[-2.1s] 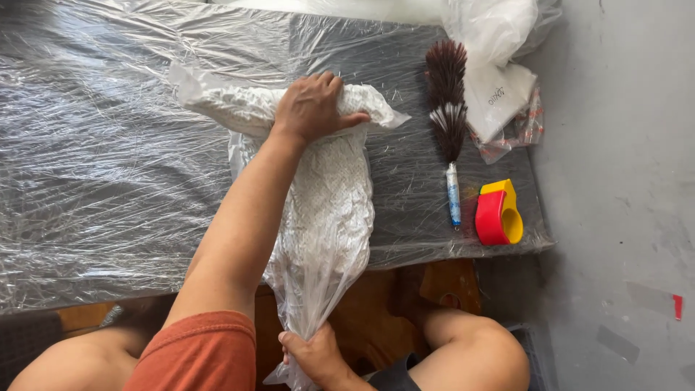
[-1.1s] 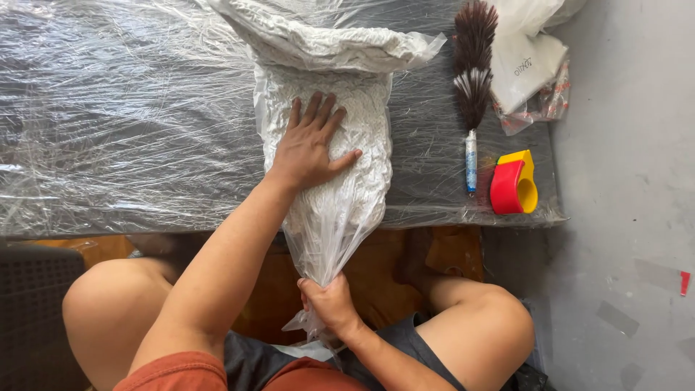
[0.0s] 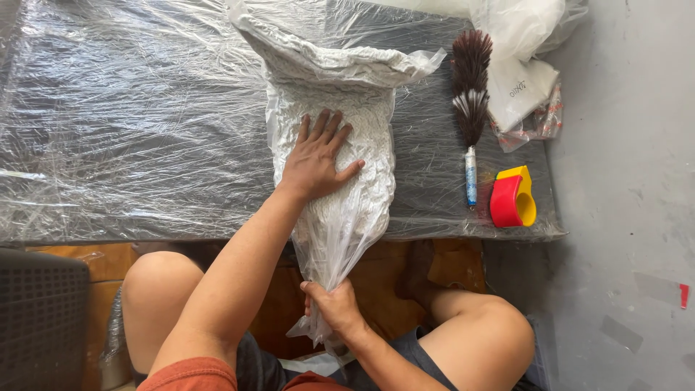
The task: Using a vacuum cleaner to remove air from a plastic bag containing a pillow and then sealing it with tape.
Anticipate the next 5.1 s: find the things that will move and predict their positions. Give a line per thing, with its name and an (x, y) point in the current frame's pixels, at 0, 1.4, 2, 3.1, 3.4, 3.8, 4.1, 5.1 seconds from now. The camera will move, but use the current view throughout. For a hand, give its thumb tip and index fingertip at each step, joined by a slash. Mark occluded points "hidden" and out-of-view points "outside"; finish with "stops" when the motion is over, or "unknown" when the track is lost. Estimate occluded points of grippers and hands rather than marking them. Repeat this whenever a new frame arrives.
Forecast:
white pillow in clear plastic bag: (331, 136) (337, 139) (346, 123) (343, 153) (339, 149) (331, 143) (330, 132) (332, 169)
left hand: (362, 162)/(346, 126) (349, 133)/(344, 110) (392, 28)/(345, 25) (391, 130)/(356, 71) (368, 105)/(361, 72) (354, 101)/(332, 66) (365, 121)/(327, 66) (359, 178)/(339, 130)
right hand: (308, 286)/(306, 289) (309, 285)/(307, 287) (305, 282)/(305, 282) (306, 285)/(308, 283) (312, 284)/(310, 283) (312, 279)/(311, 281) (313, 273)/(311, 277) (315, 283)/(316, 287)

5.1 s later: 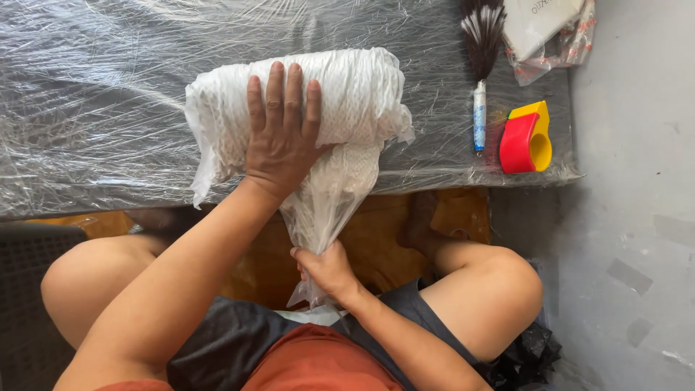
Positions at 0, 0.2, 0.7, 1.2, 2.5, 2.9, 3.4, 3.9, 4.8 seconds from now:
white pillow in clear plastic bag: (309, 128) (312, 124) (310, 123) (312, 111) (318, 96) (303, 96) (316, 107) (308, 111) (292, 109)
gray vacuum hose nozzle: hidden hidden hidden hidden hidden (322, 302) (302, 313) (299, 315) (293, 311)
left hand: (341, 137)/(313, 82) (343, 127)/(316, 71) (345, 129)/(317, 68) (370, 133)/(344, 24) (355, 46)/outside (290, 147)/(257, 157) (266, 241)/(300, 256) (322, 270)/(294, 252) (282, 310)/(291, 277)
right hand: (298, 252)/(300, 256) (301, 252)/(301, 257) (301, 252)/(301, 256) (298, 248)/(297, 250) (297, 250)/(296, 249) (285, 250)/(290, 259) (286, 237)/(291, 261) (289, 239)/(278, 237) (295, 194)/(293, 198)

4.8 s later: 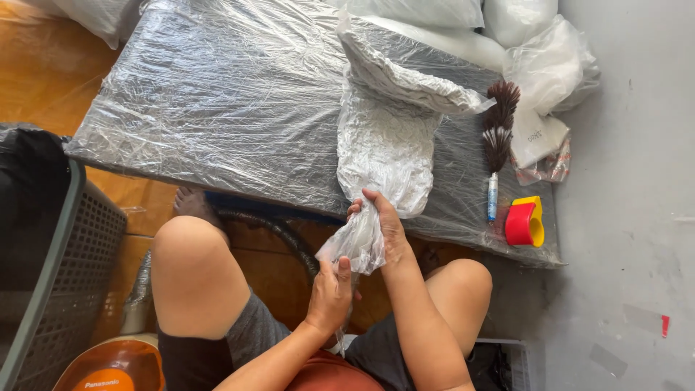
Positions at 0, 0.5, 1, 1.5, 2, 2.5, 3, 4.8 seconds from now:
white pillow in clear plastic bag: (389, 133) (383, 126) (373, 114) (376, 113) (392, 107) (399, 123) (403, 123) (390, 121)
gray vacuum hose nozzle: (345, 277) (346, 273) (341, 264) (340, 272) (327, 283) (285, 274) hidden hidden
left hand: (347, 264)/(342, 258) (364, 273)/(329, 240) (353, 274)/(315, 240) (348, 288)/(315, 251) (334, 308)/(323, 297) (290, 277)/(299, 278) (317, 218)/(335, 220) outside
right hand: (367, 192)/(363, 196) (367, 183)/(363, 188) (362, 174)/(357, 181) (361, 184)/(361, 182) (394, 185)/(391, 186) (401, 209)/(395, 214) (403, 216)/(401, 222) (406, 218)/(417, 218)

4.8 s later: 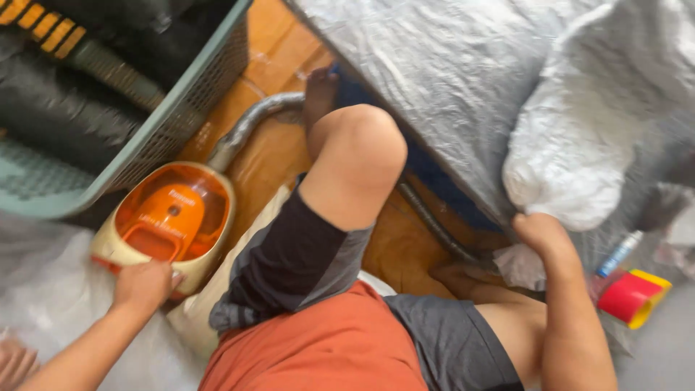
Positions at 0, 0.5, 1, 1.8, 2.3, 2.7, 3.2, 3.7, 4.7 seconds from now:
white pillow in clear plastic bag: (586, 114) (592, 122) (603, 130) (607, 124) (647, 97) (567, 101) (574, 108) (676, 101) (676, 89)
right hand: (522, 220)/(528, 226) (520, 217)/(521, 230) (528, 219)/(522, 231) (537, 213)/(533, 225) (539, 204)/(531, 203) (500, 207)/(495, 210) (533, 209)/(535, 207) (541, 181)/(534, 194) (543, 188)/(527, 203)

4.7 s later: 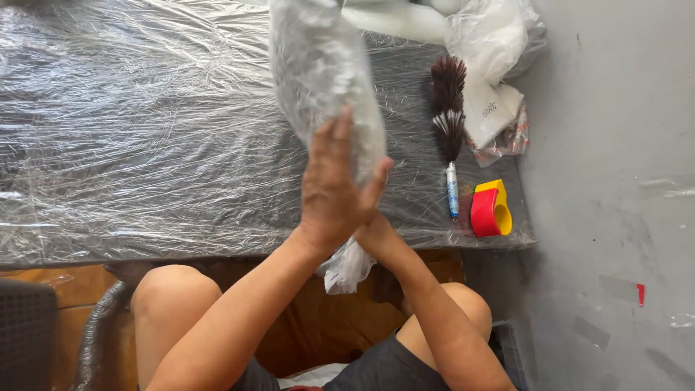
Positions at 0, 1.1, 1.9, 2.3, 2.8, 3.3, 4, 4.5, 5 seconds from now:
white pillow in clear plastic bag: (329, 98) (327, 124) (326, 125) (335, 123) (374, 132) (357, 134) (329, 119) (340, 121) (344, 117)
left hand: (385, 167)/(348, 116) (307, 130)/(282, 131) (294, 175)/(279, 190) (325, 155)/(292, 148) (353, 182)/(322, 164) (330, 159)/(319, 166) (304, 168)/(291, 178) (337, 220)/(323, 219) (346, 215)/(342, 216)
right hand: (342, 217)/(345, 235) (344, 221)/(349, 235) (334, 219)/(337, 233) (332, 219)/(331, 231) (358, 204)/(348, 214) (321, 224)/(339, 239) (330, 216)/(330, 228) (324, 217)/(325, 230) (343, 223)/(345, 232)

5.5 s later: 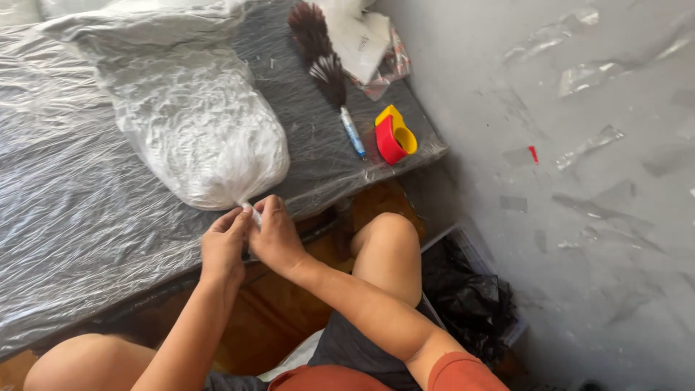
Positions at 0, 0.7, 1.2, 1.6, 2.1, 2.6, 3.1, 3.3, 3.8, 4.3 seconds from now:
white pillow in clear plastic bag: (190, 109) (234, 142) (246, 168) (242, 172) (251, 175) (238, 176) (247, 172) (252, 171) (239, 146) (200, 124)
strip of clear tape: hidden outside outside outside outside outside outside outside (606, 216) (326, 201)
left hand: (248, 208)/(238, 208) (244, 217)/(242, 217) (227, 212)/(230, 216) (212, 213)/(217, 211) (223, 214)/(223, 209) (210, 214)/(208, 211) (218, 214)/(215, 210) (221, 213)/(220, 210) (230, 215)/(237, 216) (246, 208)/(247, 220)
right hand: (251, 220)/(257, 209) (247, 269)/(243, 233) (486, 228)/(480, 221) (614, 296)/(604, 294) (623, 289)/(627, 291) (613, 279)/(617, 283) (619, 287)/(622, 291) (603, 283)/(607, 290) (530, 250)/(522, 225) (406, 186)/(380, 179)

